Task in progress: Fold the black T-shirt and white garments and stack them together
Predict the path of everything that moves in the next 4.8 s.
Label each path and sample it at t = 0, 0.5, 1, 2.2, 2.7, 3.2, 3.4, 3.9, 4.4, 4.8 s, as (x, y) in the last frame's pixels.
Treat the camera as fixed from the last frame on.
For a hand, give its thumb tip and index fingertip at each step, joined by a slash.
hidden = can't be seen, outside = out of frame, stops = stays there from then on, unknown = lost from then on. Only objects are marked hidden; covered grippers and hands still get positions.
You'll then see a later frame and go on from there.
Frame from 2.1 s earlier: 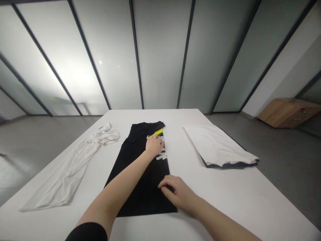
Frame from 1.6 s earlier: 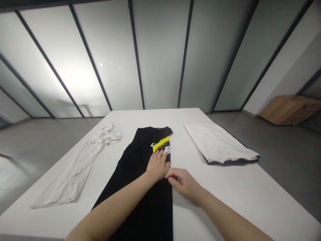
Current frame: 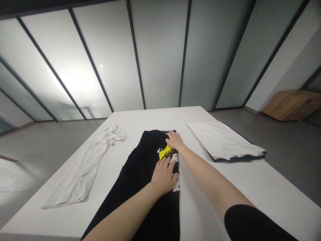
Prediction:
black T-shirt with yellow and white print: (149, 181) (149, 180) (148, 179) (148, 176) (148, 174) (156, 150) (158, 143) (159, 142) (167, 144) (170, 152)
left hand: (177, 174)/(175, 162) (177, 174)/(175, 162) (180, 175)/(177, 160) (180, 193)/(176, 173) (177, 200)/(176, 177) (177, 165)/(173, 152) (177, 153)/(172, 144) (153, 155)/(154, 152) (154, 166)/(156, 163) (155, 162)/(158, 159)
right hand: (167, 139)/(166, 134) (165, 136)/(166, 131) (182, 128)/(179, 131) (169, 137)/(171, 133) (170, 135)/(172, 136) (163, 122)/(165, 114) (161, 129)/(158, 127) (170, 167)/(169, 155) (189, 162)/(182, 155) (159, 188)/(154, 176)

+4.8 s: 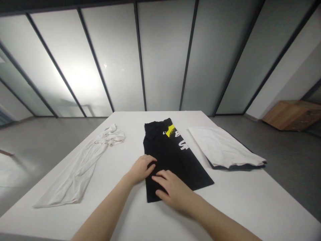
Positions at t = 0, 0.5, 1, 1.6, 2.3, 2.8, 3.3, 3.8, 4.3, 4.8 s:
black T-shirt with yellow and white print: (170, 156) (172, 168) (172, 168) (170, 167) (166, 170) (169, 167) (170, 168) (170, 164) (165, 155) (166, 155)
left hand: (153, 165)/(157, 162) (148, 156)/(149, 153) (144, 136)/(144, 136) (144, 140)/(143, 136) (130, 135)/(130, 136) (148, 145)/(150, 140) (152, 146)/(150, 141) (156, 146)/(150, 138) (156, 141)/(151, 133) (157, 141)/(151, 134)
right hand: (156, 192)/(151, 179) (154, 218)/(153, 211) (159, 238)/(164, 219) (166, 233)/(173, 223) (187, 222)/(180, 225) (187, 187)/(185, 179) (191, 176)/(195, 179) (159, 193)/(156, 173) (159, 195)/(155, 175) (164, 189)/(159, 184)

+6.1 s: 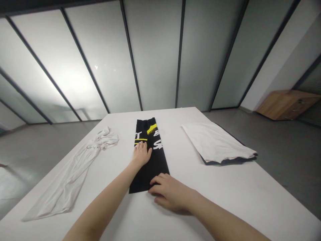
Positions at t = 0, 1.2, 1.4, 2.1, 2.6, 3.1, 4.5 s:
black T-shirt with yellow and white print: (149, 153) (150, 162) (149, 171) (154, 185) stops
left hand: (150, 148)/(145, 143) (155, 148)/(150, 141) (157, 154)/(152, 145) (162, 179)/(156, 163) (163, 180)/(156, 163) (164, 179)/(160, 161) (163, 187)/(161, 169)
right hand: (155, 202)/(148, 195) (162, 180)/(156, 179) (161, 186)/(156, 185) (148, 150)/(146, 143) (150, 140)/(157, 133) (152, 138)/(150, 139) (167, 152)/(165, 146)

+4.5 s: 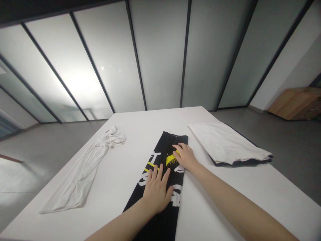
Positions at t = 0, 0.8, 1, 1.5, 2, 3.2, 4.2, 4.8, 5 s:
black T-shirt with yellow and white print: (162, 184) (161, 182) (159, 177) (162, 162) (162, 162) (162, 163) (160, 149) (161, 153) (160, 152)
left hand: (172, 187)/(169, 169) (156, 178)/(158, 171) (151, 164)/(152, 160) (153, 166)/(153, 158) (161, 180)/(162, 168) (159, 200)/(152, 190) (157, 167)/(158, 167) (151, 177)/(156, 173) (150, 172)/(156, 168)
right hand: (174, 152)/(172, 146) (159, 163)/(161, 153) (158, 158)/(159, 149) (156, 142)/(155, 136) (157, 142)/(156, 136) (172, 208)/(170, 194) (169, 168)/(166, 165) (168, 179)/(163, 169) (172, 175)/(168, 171)

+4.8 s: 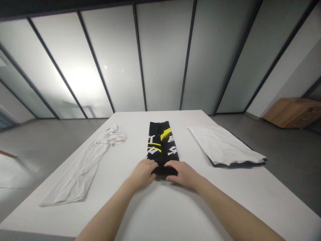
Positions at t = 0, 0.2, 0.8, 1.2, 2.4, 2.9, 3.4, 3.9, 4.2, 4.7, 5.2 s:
black T-shirt with yellow and white print: (162, 151) (162, 151) (166, 171) (166, 172) (166, 177) (167, 183) (168, 185) (168, 191) stops
left hand: (152, 174)/(157, 171) (151, 170)/(157, 166) (160, 171)/(162, 174) (151, 165)/(151, 162) (154, 172)/(152, 173) (153, 158)/(151, 157) (153, 167)/(150, 167) (153, 160)/(151, 157) (153, 156)/(150, 154) (148, 150)/(152, 153) (151, 152)/(155, 155)
right hand: (168, 177)/(164, 167) (173, 173)/(169, 169) (172, 165)/(170, 165) (177, 162)/(174, 156) (177, 173)/(176, 172) (177, 159)/(175, 155) (178, 171)/(177, 169) (177, 160)/(177, 153) (176, 157)/(177, 153) (183, 148)/(174, 154) (176, 153)/(170, 155)

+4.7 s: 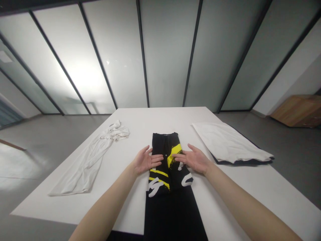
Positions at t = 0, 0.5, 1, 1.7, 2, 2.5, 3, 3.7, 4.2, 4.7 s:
black T-shirt with yellow and white print: (171, 186) (170, 188) (171, 188) (171, 191) (172, 191) (171, 185) (171, 187) (168, 172) (168, 167) (167, 157)
left hand: (151, 146)/(154, 148) (154, 148)/(157, 151) (156, 150)/(163, 156) (149, 146)/(153, 158) (161, 155)/(157, 147) (154, 150)/(152, 145) (155, 174)/(160, 168) (156, 159)/(157, 152) (158, 160)/(158, 151) (157, 163)/(156, 158)
right hand: (186, 145)/(177, 151) (179, 149)/(173, 152) (176, 153)/(175, 156) (182, 151)/(180, 161) (178, 157)/(177, 143) (177, 155)/(175, 145) (185, 171)/(176, 168) (181, 165)/(173, 156) (177, 160)/(173, 154) (180, 167)/(174, 161)

